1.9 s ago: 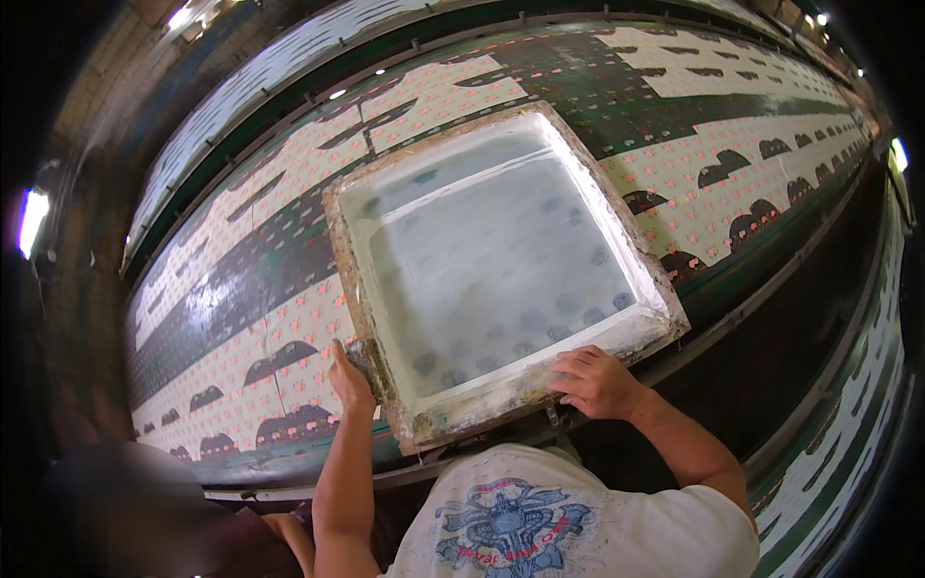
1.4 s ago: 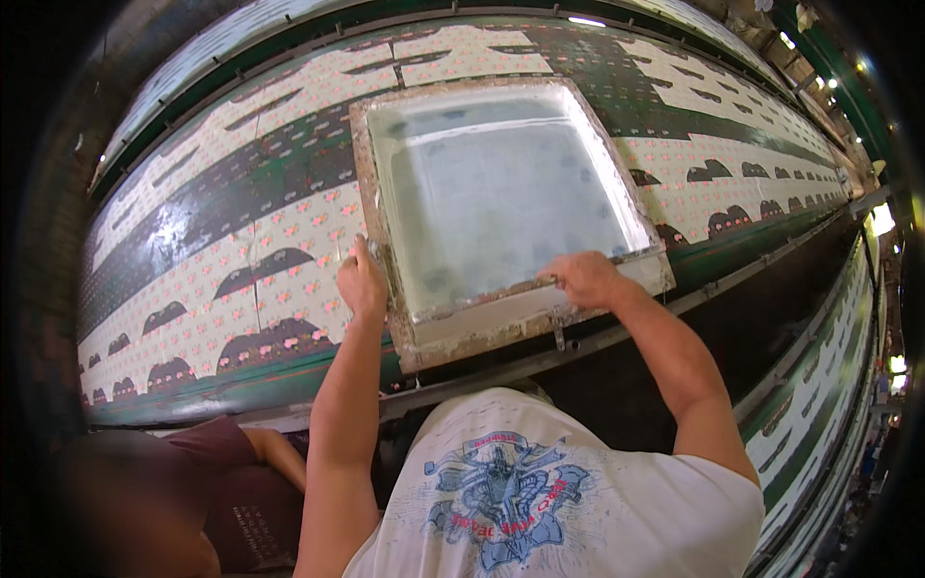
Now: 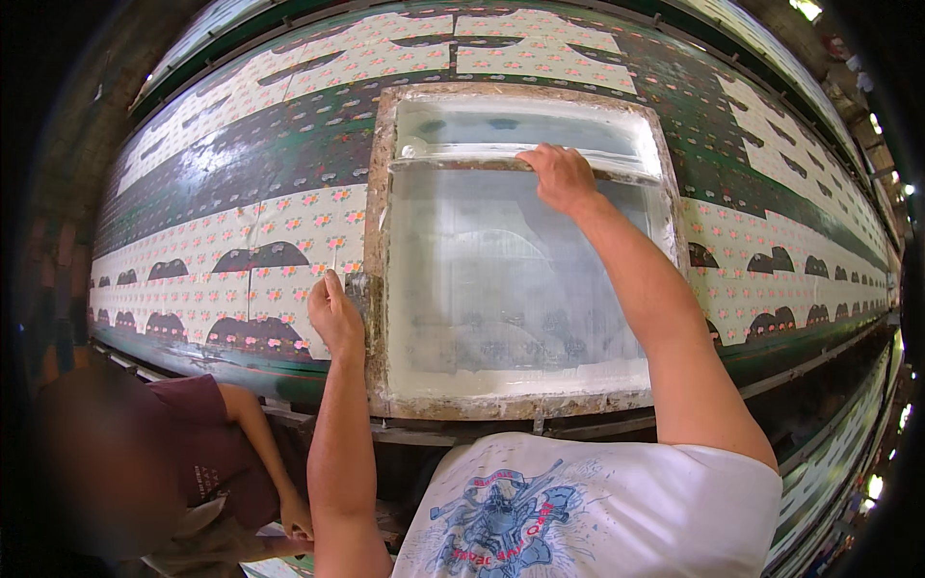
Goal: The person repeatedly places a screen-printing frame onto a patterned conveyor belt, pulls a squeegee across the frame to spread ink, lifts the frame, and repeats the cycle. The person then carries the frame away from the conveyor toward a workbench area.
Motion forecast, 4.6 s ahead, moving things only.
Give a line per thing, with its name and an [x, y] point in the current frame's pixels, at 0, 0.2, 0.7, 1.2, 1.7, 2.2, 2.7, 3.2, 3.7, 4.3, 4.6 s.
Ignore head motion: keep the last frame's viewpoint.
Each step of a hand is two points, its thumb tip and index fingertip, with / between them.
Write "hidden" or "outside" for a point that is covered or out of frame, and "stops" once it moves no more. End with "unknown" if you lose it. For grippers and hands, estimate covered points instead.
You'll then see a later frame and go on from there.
wooden screen-printing frame: [523, 243] [523, 243] [523, 243] [523, 243] [523, 243] [523, 243] [544, 235] [543, 227] [550, 235] [639, 219] [720, 222]
long wooden squeegee: [528, 166] [527, 199] [532, 150] [536, 235] [541, 373] [564, 404] [590, 386] [592, 364] [599, 361] [701, 351] [777, 337]
left hand: [327, 271]/[338, 297] [325, 277]/[338, 301] [333, 271]/[339, 283] [335, 270]/[342, 283] [346, 268]/[348, 274] [350, 275]/[347, 271] [356, 272]/[337, 275] [366, 249]/[354, 272] [352, 240]/[345, 281] [438, 231]/[429, 228] [668, 225]/[663, 247]
right hand: [544, 173]/[523, 162] [546, 199]/[524, 188] [560, 157]/[538, 145] [555, 241]/[536, 230] [561, 377]/[540, 363] [540, 432]/[547, 399] [705, 390]/[715, 367] [705, 311]/[714, 286] [732, 305]/[718, 286] [814, 292]/[798, 266] [843, 287]/[827, 271]

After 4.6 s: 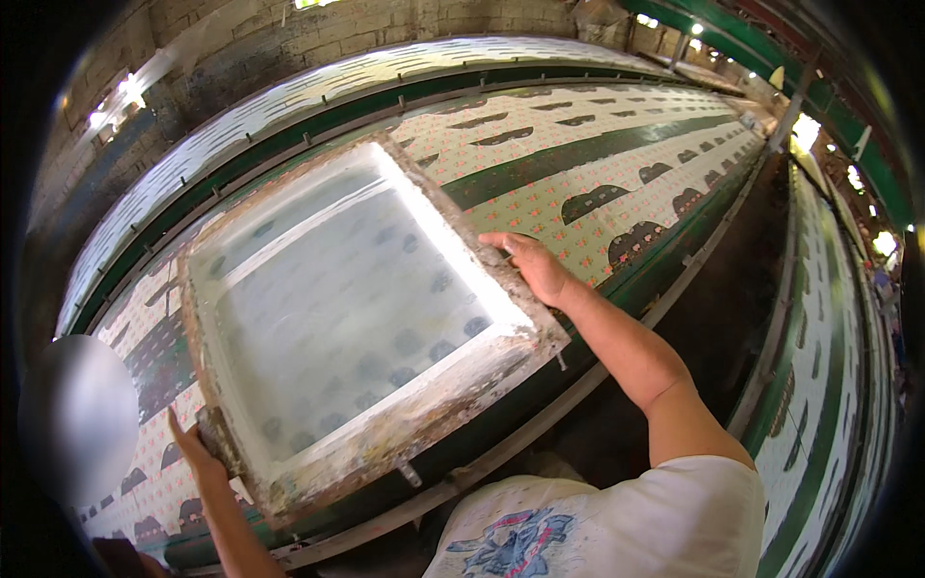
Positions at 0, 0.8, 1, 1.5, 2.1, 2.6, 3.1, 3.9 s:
wooden screen-printing frame: [354, 315] [506, 248] [512, 244] [522, 257] [513, 264] stops
long wooden squeegee: [412, 405] [612, 289] [619, 282] [634, 273] [597, 306] [592, 316] [526, 239] [496, 206]
left hand: [168, 407]/[211, 413] [396, 298]/[392, 322] [412, 292]/[388, 322] [417, 288]/[391, 320] [439, 314]/[422, 334] [437, 314]/[411, 328] [435, 308]/[412, 322] [427, 313]/[406, 330]
right hand: [505, 237]/[480, 242] [651, 193]/[633, 195] [655, 191]/[637, 192] [645, 296]/[636, 286] [609, 306]/[589, 309] [607, 315]/[585, 316] [534, 240]/[513, 242] [504, 205]/[485, 207]

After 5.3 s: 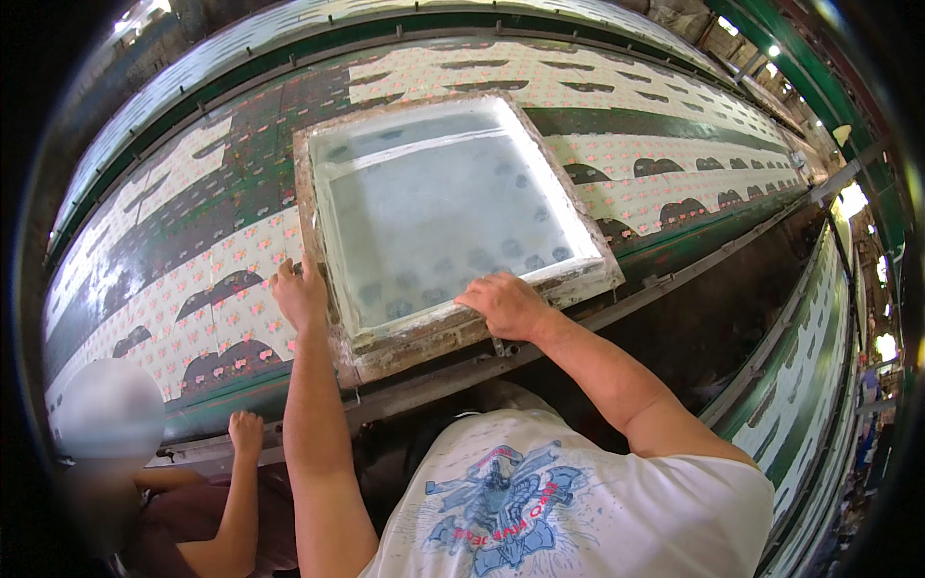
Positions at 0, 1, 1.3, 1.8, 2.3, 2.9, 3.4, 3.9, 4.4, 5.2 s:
wooden screen-printing frame: [441, 224] [449, 211] [448, 217] [455, 214] [501, 187] [628, 162] [656, 165] [664, 173] stops
long wooden squeegee: [484, 301] [529, 278] [520, 276] [516, 272] [592, 238] [711, 202] [735, 200] [740, 204] [740, 211] [725, 223]
left hand: [306, 254]/[289, 261] [316, 235]/[296, 253] [314, 239]/[303, 262] [304, 238]/[303, 275] [346, 197]/[339, 214] [612, 136]/[607, 155] [666, 151]/[656, 163] [677, 157]/[677, 172] [664, 176]/[656, 187] [668, 188]/[659, 180]
right hand: [481, 310]/[463, 301] [606, 203]/[602, 181] [599, 179]/[588, 167] [610, 168]/[590, 166] [653, 128]/[631, 129] [726, 140]/[713, 140] [746, 151]/[733, 151] [748, 162]/[738, 159] [750, 223]/[747, 215] [736, 225]/[727, 220]

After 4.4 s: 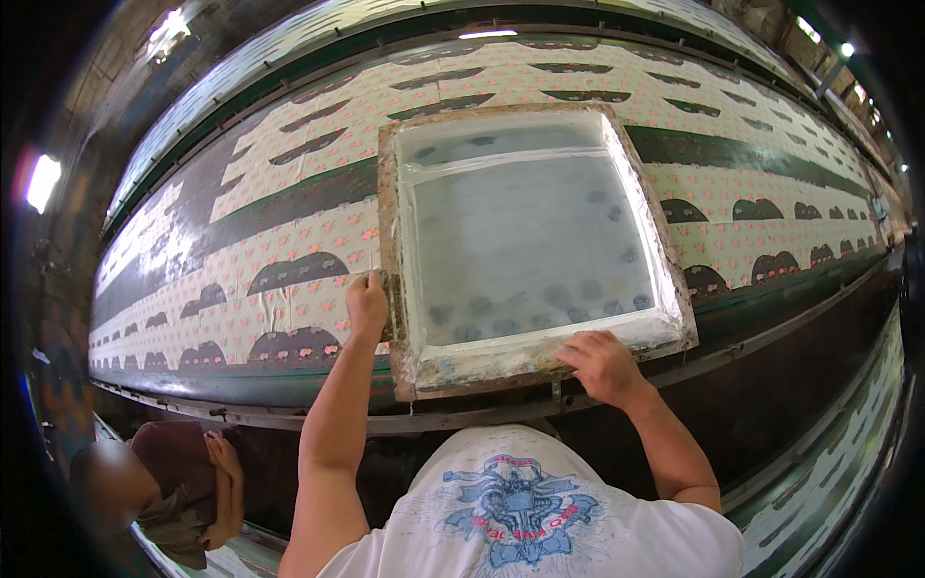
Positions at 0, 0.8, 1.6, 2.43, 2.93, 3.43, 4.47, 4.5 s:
long wooden squeegee: [549, 345] [512, 358] [515, 227] [514, 165] [511, 147] [522, 218] [560, 364] [565, 363]
left hand: [375, 274]/[376, 286] [366, 295]/[361, 281] [370, 291]/[359, 269] [368, 291]/[355, 273] [373, 285]/[361, 266] [371, 288]/[359, 270] stops
right hand: [574, 373]/[560, 359] [542, 368]/[516, 354] [523, 224]/[505, 220] [520, 168]/[503, 164] [521, 149]/[510, 148] [537, 220]/[518, 215] [541, 388]/[542, 360] [546, 388]/[545, 361]

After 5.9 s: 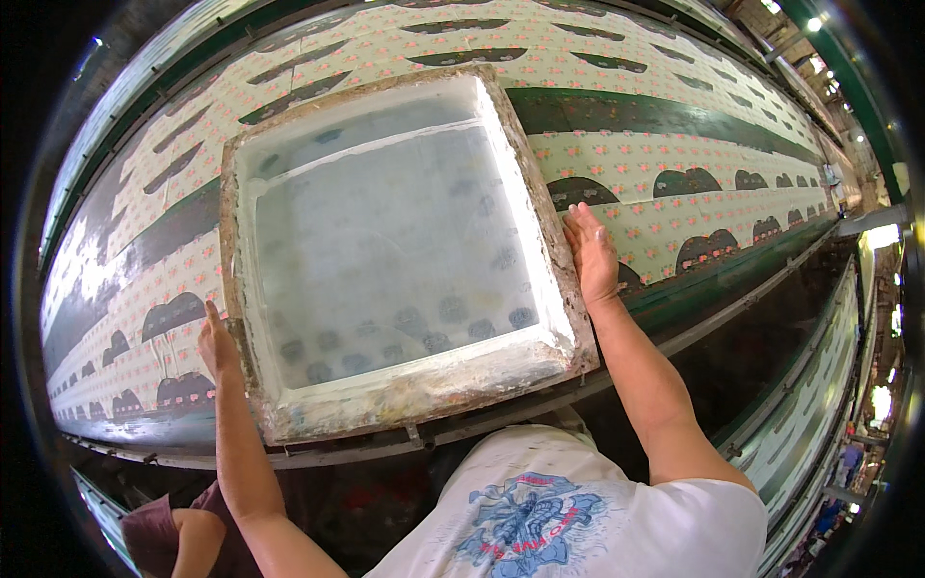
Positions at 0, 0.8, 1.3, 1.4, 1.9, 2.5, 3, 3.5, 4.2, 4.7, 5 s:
wooden screen-printing frame: [393, 253] [458, 198] [510, 183] [528, 187] [532, 192] [424, 223] [400, 235] [375, 255] stops
long wooden squeegee: [426, 374] [539, 327] [623, 297] [634, 298] [645, 311] [473, 346] [416, 373] [358, 421] [352, 425] [342, 297] [336, 204]
left hand: [209, 301]/[226, 331] [216, 253]/[236, 261] [299, 212]/[322, 235] [322, 223]/[333, 240] [363, 243]/[386, 255] [229, 282]/[243, 285] [206, 295]/[225, 323] [201, 344]/[209, 347] [205, 353]/[200, 341] [206, 342]/[198, 330] [207, 334]/[196, 323]
right hand: [600, 227]/[578, 203] [680, 157]/[646, 146] [717, 165]/[690, 150] [721, 170]/[696, 156] [731, 185]/[706, 171] [648, 181]/[618, 168] [531, 294]/[521, 275] [390, 436]/[363, 423] [381, 437]/[350, 424] [359, 300]/[331, 292] [347, 204]/[324, 201]

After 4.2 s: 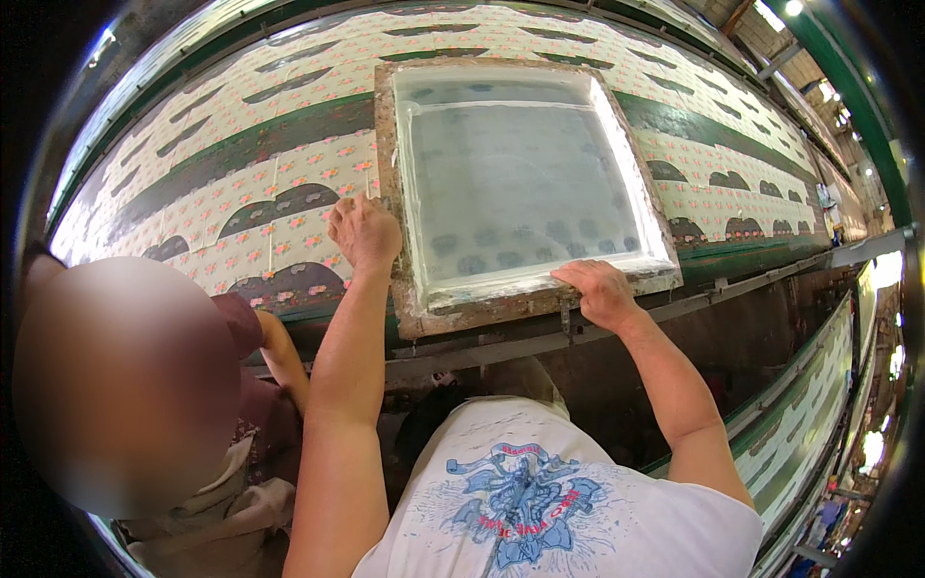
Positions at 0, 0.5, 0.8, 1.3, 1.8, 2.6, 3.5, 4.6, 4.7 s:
long wooden squeegee: [546, 282] [539, 182] [526, 122] [526, 126] [512, 91] [533, 161] [578, 279] [592, 262] [587, 264]
left hand: [376, 205]/[364, 197] [381, 193]/[365, 185] [384, 187]/[366, 178] [384, 186]/[365, 178] [384, 187]/[364, 179] [383, 191]/[364, 184] [383, 200]/[363, 191] [403, 184]/[392, 197] [398, 188]/[387, 201]
right hand: [583, 285]/[558, 271] [564, 180]/[539, 171] [546, 120]/[524, 114] [541, 120]/[522, 113] [534, 89]/[516, 84] [556, 161]/[536, 154] [572, 311]/[571, 275] [691, 200]/[685, 186] [692, 201]/[682, 191]

